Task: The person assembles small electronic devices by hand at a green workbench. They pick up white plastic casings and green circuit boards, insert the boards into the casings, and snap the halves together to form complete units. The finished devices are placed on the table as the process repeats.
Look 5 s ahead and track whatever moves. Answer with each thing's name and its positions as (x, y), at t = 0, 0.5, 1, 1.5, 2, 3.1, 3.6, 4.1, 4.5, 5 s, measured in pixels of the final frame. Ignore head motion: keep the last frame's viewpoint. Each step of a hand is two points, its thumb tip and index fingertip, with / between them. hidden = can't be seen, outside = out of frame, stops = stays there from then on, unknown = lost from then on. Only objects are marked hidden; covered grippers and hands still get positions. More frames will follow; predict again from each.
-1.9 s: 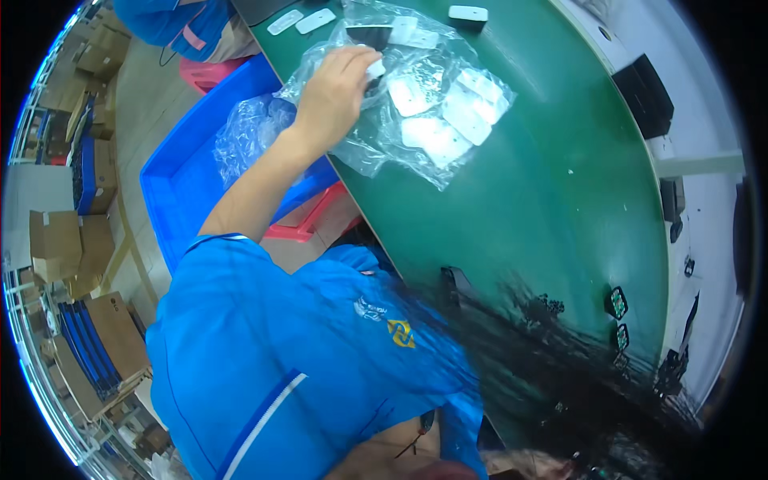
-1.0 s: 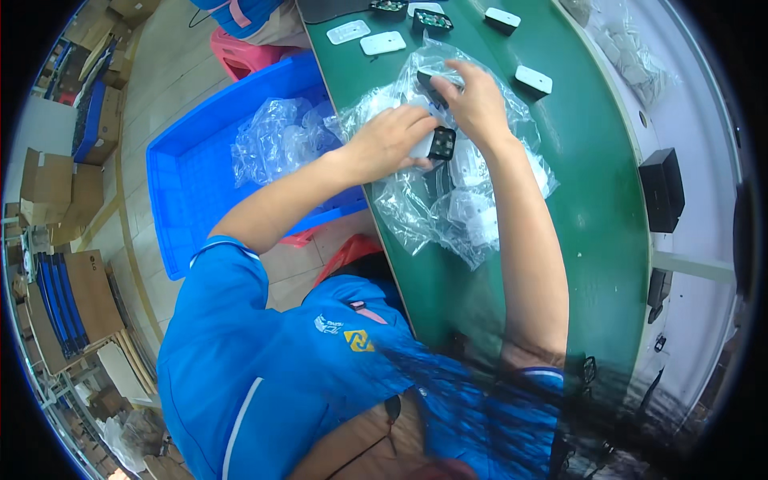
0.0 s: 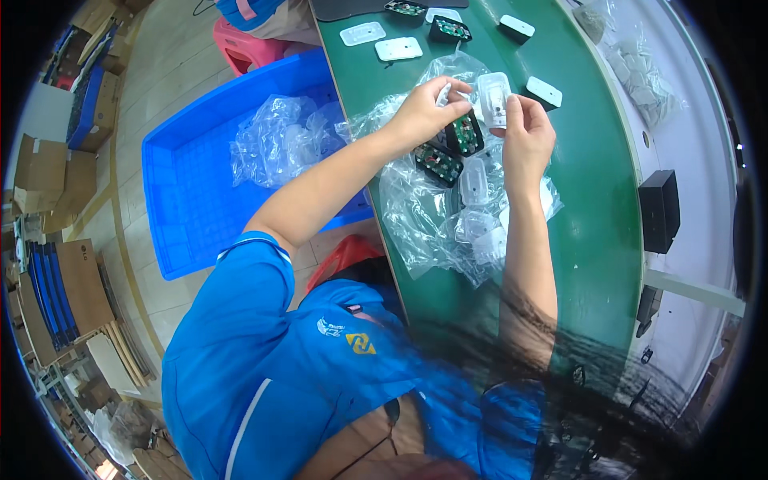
black housing with green circuit board: (438, 164) (427, 147) (485, 117) (551, 166) (607, 220) hidden (514, 447) stops
black housing with green circuit board: (464, 132) (464, 132) (463, 110) (460, 109) (607, 199) hidden hidden hidden hidden hidden
white plastic cover: (446, 95) (398, 56) (336, 63) (391, 99) (451, 148) (523, 280) (494, 289) (476, 368) (522, 355) (520, 356)
white plastic cover: (493, 100) (439, 75) (388, 83) (432, 126) (473, 174) (517, 302) (523, 309) (550, 390) stops
left hand: (476, 108)/(469, 90) (434, 55)/(428, 49) (374, 57)/(370, 41) (431, 146)/(434, 137) (480, 152)/(494, 139) (533, 285)/(540, 272) (523, 278)/(517, 275) (488, 363)/(489, 360) (529, 345)/(530, 334) (518, 349)/(523, 345)
right hand: (510, 96)/(502, 99) (418, 174)/(431, 143) (461, 124)/(487, 100) (459, 126)/(466, 108) (582, 184)/(595, 175) (532, 415)/(550, 418) (485, 339)/(505, 323) (532, 413)/(543, 410) (523, 406)/(527, 407) (533, 384)/(539, 382)

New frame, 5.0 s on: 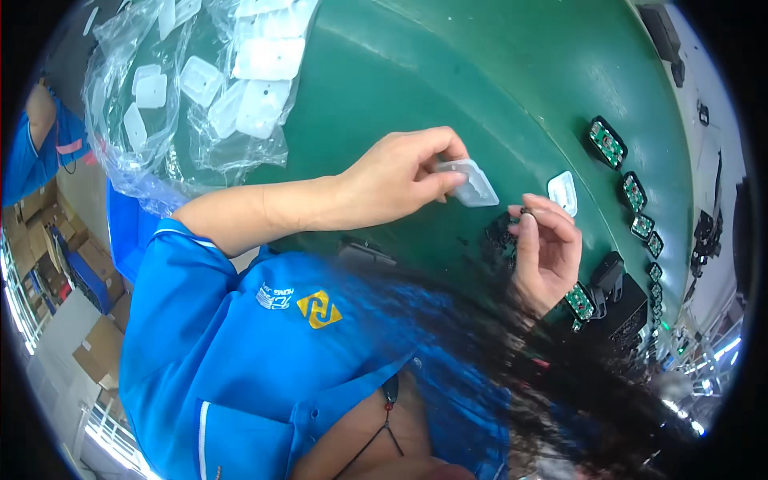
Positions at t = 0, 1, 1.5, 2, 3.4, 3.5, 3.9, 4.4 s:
white plastic cover: (469, 182) (488, 175) (496, 183) (495, 176) (505, 207) (504, 211) (493, 170) (465, 150)
white plastic cover: (563, 193) (563, 193) (563, 193) (563, 193) (563, 193) (563, 193) (563, 193) (595, 204)
small black button: (526, 212) (485, 189) (488, 188) (490, 185) hidden hidden (493, 160) (494, 159)
left hand: (456, 174)/(465, 163) (471, 183)/(485, 163) (471, 189)/(475, 188) (475, 184)/(477, 181) (494, 215)/(492, 210) (496, 217)/(495, 209) (481, 138)/(488, 140) (480, 130)/(482, 104)
right hand: (528, 215)/(537, 208) (483, 203)/(494, 202) (483, 203)/(492, 206) (488, 194)/(500, 196) (500, 217)/(510, 202) (500, 221)/(512, 209) (514, 210)/(547, 184) (589, 217)/(602, 208)

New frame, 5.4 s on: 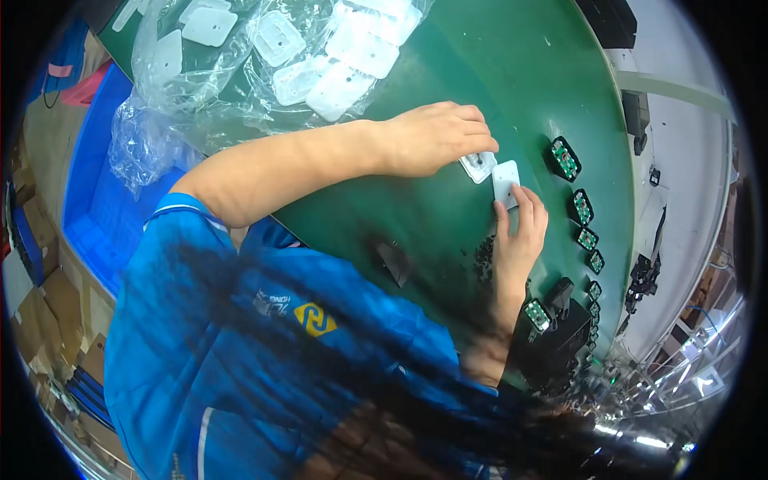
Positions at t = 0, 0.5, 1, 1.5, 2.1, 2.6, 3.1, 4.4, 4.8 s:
white plastic cover: (478, 163) (477, 158) (474, 158) (467, 165) (473, 171) (493, 180) stops
white plastic cover: (506, 185) (497, 191) (500, 163) (485, 166) (489, 170) (538, 207) stops
black housing with green circuit board: (564, 158) (564, 158) (564, 158) (564, 158) (564, 158) (564, 158) (542, 172) (524, 222) (523, 249)
small black button: (479, 157) (483, 167) hidden hidden hidden (495, 180) hidden hidden hidden
left hand: (457, 155)/(491, 149) (465, 133)/(498, 122) (465, 127)/(495, 121) (446, 132)/(492, 142) (447, 137)/(494, 144) (452, 144)/(498, 147) (515, 175)/(529, 129) (499, 243)/(546, 214) (494, 256)/(540, 231)
right hand: (500, 204)/(515, 186) (476, 204)/(519, 186) (494, 193)/(509, 166) (489, 194)/(496, 169) (491, 198)/(498, 175) (554, 202)/(573, 184) (526, 194)/(559, 167) (524, 246)/(536, 235) (522, 264)/(536, 257)

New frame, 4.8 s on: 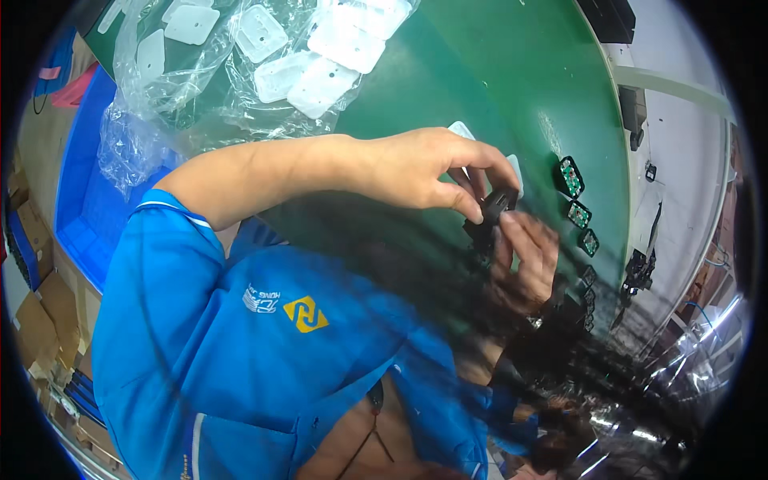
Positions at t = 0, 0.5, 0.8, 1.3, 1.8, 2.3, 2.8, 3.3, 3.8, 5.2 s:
white plastic cover: (461, 134) (461, 134) (461, 134) (461, 134) (462, 163) (453, 155) hidden hidden hidden (513, 195)
black housing with green circuit board: (494, 209) (492, 212) (491, 209) (487, 239) (495, 176) (475, 154) (469, 156) (473, 156) (472, 159) (496, 200)
left hand: (465, 216)/(511, 191) (468, 225)/(509, 192) (467, 224)/(506, 191) (459, 246)/(508, 222) (436, 154)/(483, 127) (426, 135)/(486, 132) (428, 132)/(478, 132) (422, 146)/(469, 137) (411, 134)/(473, 143) (509, 178)/(501, 169)
right hand: (494, 224)/(506, 215) (498, 221)/(509, 218) (494, 224)/(504, 211) (492, 238)/(511, 200) (493, 201)/(521, 176) (477, 172)/(492, 153) (475, 173)/(485, 143) (469, 179)/(476, 149) (475, 174)/(484, 151) (530, 188)/(515, 166)

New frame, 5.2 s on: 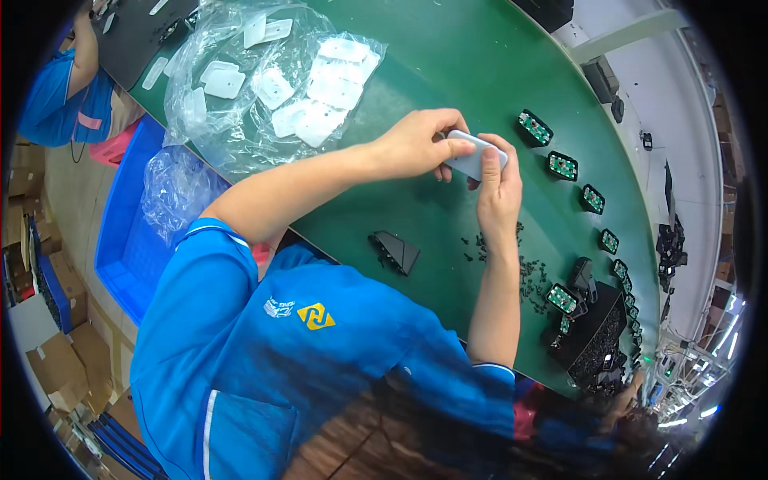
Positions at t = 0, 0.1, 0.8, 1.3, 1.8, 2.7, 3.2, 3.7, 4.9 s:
white plastic cover: (476, 156) (480, 155) (471, 52) (442, 34) (454, 31) (454, 31) (454, 31) (454, 31) hidden
white plastic cover: (494, 171) (494, 171) (494, 171) (494, 171) (494, 171) (466, 178) (475, 187) (472, 195) (496, 190)
black housing with green circuit board: (470, 173) (474, 171) (469, 64) (441, 46) (451, 36) stops
small black button: hidden hidden hidden hidden hidden (508, 216) (500, 205) (491, 194) (491, 193)
left hand: (470, 145)/(466, 144) (471, 150)/(467, 147) (467, 45)/(455, 50) (436, 27)/(421, 32) (499, 124)/(514, 103) (468, 191)/(482, 175) (477, 191)/(484, 184) (482, 183)/(493, 184) (482, 197)/(482, 193)
right hand: (490, 146)/(478, 140) (490, 146)/(482, 140) (531, 166)/(542, 153) (511, 237)/(510, 230) (492, 236)/(507, 226) (510, 217)/(508, 211) (487, 196)/(494, 188) (490, 205)/(499, 198) (492, 198)/(493, 207)

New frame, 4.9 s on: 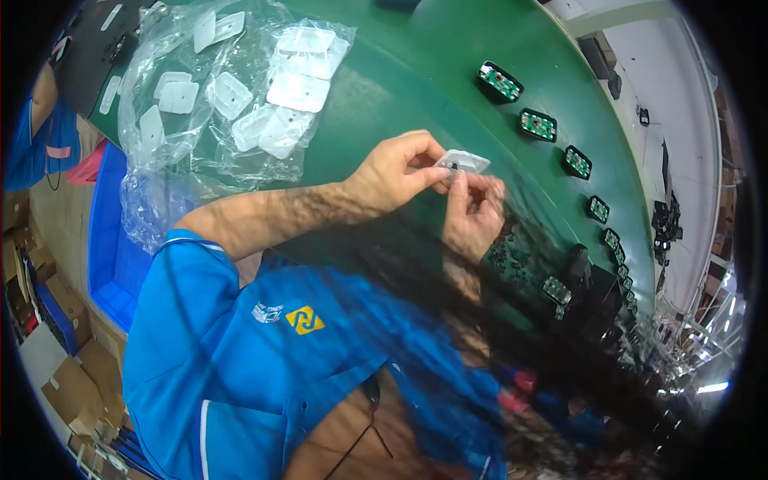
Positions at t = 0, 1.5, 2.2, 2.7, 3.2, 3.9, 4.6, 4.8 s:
white plastic cover: (462, 162) (435, 144) (425, 133) (428, 140) hidden hidden hidden (468, 136)
black housing with green circuit board: (500, 82) (500, 82) (480, 142) (472, 146) (434, 142) (437, 145) (461, 142) (466, 123)
small black button: (455, 167) (431, 137) hidden hidden hidden hidden hidden hidden
left hand: (444, 172)/(444, 168) (415, 119)/(424, 117) (417, 160)/(421, 109) (405, 129)/(434, 109) (380, 146)/(425, 127) (385, 151)/(425, 132) (434, 146)/(445, 118) (455, 129)/(451, 110)
right hand: (456, 172)/(459, 182) (463, 157)/(479, 135) (492, 146)/(500, 128) (479, 169)/(491, 138) (452, 155)/(443, 123) (459, 155)/(444, 126) (460, 139)/(461, 110) (471, 133)/(484, 105)

